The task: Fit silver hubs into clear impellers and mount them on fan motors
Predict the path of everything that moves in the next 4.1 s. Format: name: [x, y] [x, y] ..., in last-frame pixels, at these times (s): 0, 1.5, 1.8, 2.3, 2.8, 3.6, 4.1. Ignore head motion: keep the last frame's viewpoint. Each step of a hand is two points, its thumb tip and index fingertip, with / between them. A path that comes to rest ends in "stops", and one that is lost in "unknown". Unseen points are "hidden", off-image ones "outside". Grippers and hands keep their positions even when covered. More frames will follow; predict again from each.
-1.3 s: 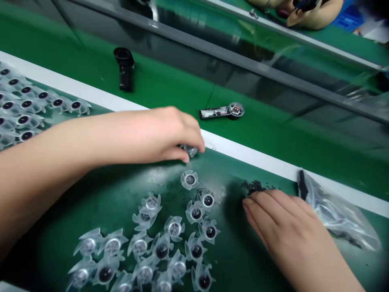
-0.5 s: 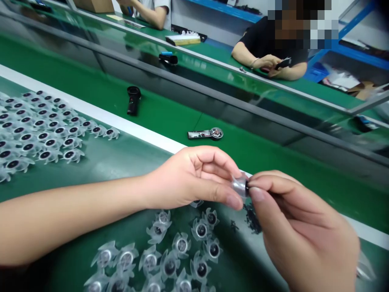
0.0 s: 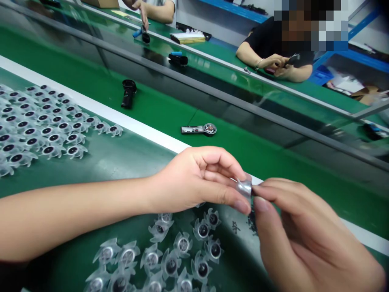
clear plastic impeller: [244, 188] [259, 196] [249, 197] [249, 201] [247, 205] [243, 206] [241, 202]
black handheld fan body: [199, 129] [244, 162] [254, 180] [267, 190] [276, 196] [280, 202] [269, 199]
left hand: [252, 207]/[244, 181] [219, 166]/[242, 150] [215, 181]/[247, 172] [217, 185]/[257, 181] [228, 194]/[253, 186] [230, 197]/[250, 188] [226, 193]/[252, 188]
right hand: [258, 203]/[251, 202] [269, 189]/[274, 172] [258, 192]/[264, 174] [261, 189]/[267, 171] [252, 195]/[260, 173] [248, 195]/[254, 173] [245, 196]/[238, 173]

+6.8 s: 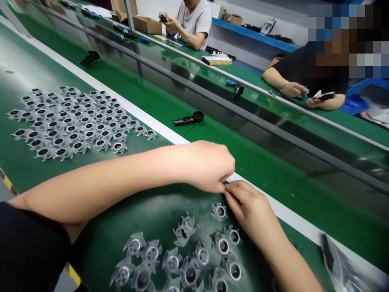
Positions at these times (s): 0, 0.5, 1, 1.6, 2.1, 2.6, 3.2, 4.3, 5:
clear plastic impeller: [219, 211] [235, 203] [257, 191] [271, 200] [269, 193] [286, 192] [291, 177] [296, 208] [282, 207]
black handheld fan body: hidden hidden hidden outside outside outside [359, 195] [332, 228] [322, 222]
left hand: [220, 182]/[215, 183] [215, 219]/[215, 213] [252, 207]/[258, 192] [267, 213]/[269, 200] [266, 204]/[268, 195] [287, 208]/[276, 189] [294, 192]/[287, 171] [301, 216]/[314, 214] [290, 232]/[301, 203]
right hand: [226, 192]/[221, 190] [230, 191]/[226, 194] [272, 201]/[269, 204] [283, 207]/[278, 209] [281, 225]/[267, 208] outside [346, 206]/[351, 181] [298, 231]/[304, 189] [291, 231]/[291, 198]

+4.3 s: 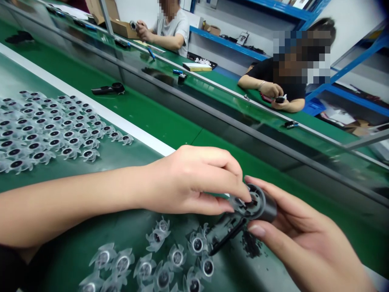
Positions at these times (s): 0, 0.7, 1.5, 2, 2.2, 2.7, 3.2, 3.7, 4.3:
clear plastic impeller: [236, 200] [231, 200] [238, 217] [234, 232] [244, 219] hidden hidden hidden hidden
black handheld fan body: [248, 213] [246, 209] [255, 228] [253, 245] [254, 234] [253, 173] [245, 170] stops
clear plastic impeller: [207, 233] [207, 233] [207, 233] [207, 233] [207, 233] [207, 233] [211, 225] stops
left hand: [238, 206]/[249, 204] [235, 222]/[246, 195] [229, 253]/[245, 186] [220, 274]/[243, 201] [238, 236]/[239, 188] [201, 222]/[214, 236] [207, 228]/[218, 231] [206, 231]/[215, 226] [205, 226]/[210, 223]
right hand: [245, 220]/[248, 183] [242, 221]/[239, 192] [241, 246]/[243, 201] [233, 267]/[235, 207] [245, 242]/[244, 191] [251, 166]/[254, 163] [238, 247]/[232, 243] [233, 238]/[231, 242] [216, 228]/[214, 229]

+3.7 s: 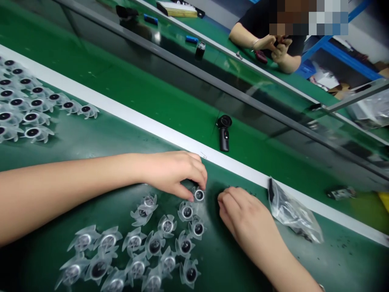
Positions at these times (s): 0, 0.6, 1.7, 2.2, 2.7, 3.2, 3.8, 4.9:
clear plastic impeller: [199, 195] [195, 194] [198, 193] [187, 180] [100, 125] stops
clear plastic impeller: [187, 212] [187, 212] [187, 212] [187, 212] [187, 212] [194, 201] [191, 198] [230, 194]
left hand: [195, 200]/[204, 194] [194, 195]/[199, 192] [195, 195]/[201, 193] [179, 182]/[186, 179] [140, 189]/[163, 175] [192, 210]/[195, 202] [187, 201]/[196, 190] [240, 198]/[246, 177]
right hand: [222, 201]/[220, 205] [205, 196]/[203, 197] [214, 206]/[205, 196] [234, 202]/[229, 191] [225, 211]/[221, 205] [222, 208]/[219, 213] [200, 203]/[198, 203] [246, 194]/[240, 191]

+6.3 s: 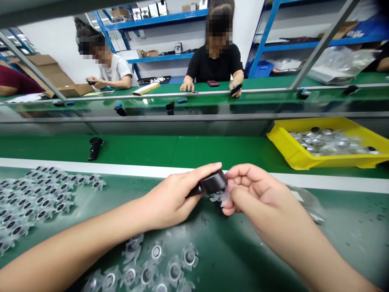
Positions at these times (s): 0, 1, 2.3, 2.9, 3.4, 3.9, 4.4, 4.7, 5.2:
clear plastic impeller: [220, 195] [206, 205] [199, 210] [195, 213] [199, 216] [196, 212] hidden hidden hidden
black handheld fan body: [210, 183] [201, 193] [196, 203] [196, 207] [204, 209] [203, 212] [158, 163] [142, 145] [142, 145]
yellow plastic tray: [328, 144] [328, 144] [328, 144] [328, 144] [328, 144] [328, 144] [228, 142] [215, 139] [170, 154]
heap of clear impellers: [328, 143] [328, 143] [328, 143] [328, 143] [328, 143] [328, 143] [226, 140] [213, 137] [163, 157]
left hand: [199, 192]/[222, 166] [207, 213]/[201, 198] [198, 225]/[189, 212] [197, 231]/[183, 215] [201, 248]/[201, 219] [206, 247]/[198, 231] [161, 145]/[156, 135] [183, 146]/[182, 142] [139, 160]/[139, 145]
right hand: [224, 186]/[226, 180] [219, 198]/[215, 193] [199, 222]/[196, 216] [191, 231]/[188, 214] [188, 243]/[190, 192] [184, 221]/[179, 202] [258, 137]/[264, 134] [249, 134]/[254, 133] [211, 141]/[213, 140]

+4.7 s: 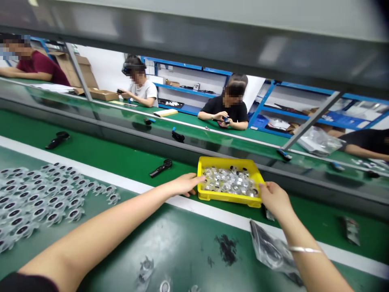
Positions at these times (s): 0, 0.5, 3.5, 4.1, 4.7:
yellow plastic tray: [230, 182] [203, 194] [320, 214] hidden hidden
heap of clear impellers: [230, 181] [199, 194] [157, 273] stops
left hand: [201, 180]/[198, 175] [167, 185]/[167, 171] [150, 187]/[166, 194] [161, 195]/[168, 195] [180, 212]/[193, 218]
right hand: [255, 183]/[258, 183] [232, 187]/[228, 183] outside/[378, 267] unknown

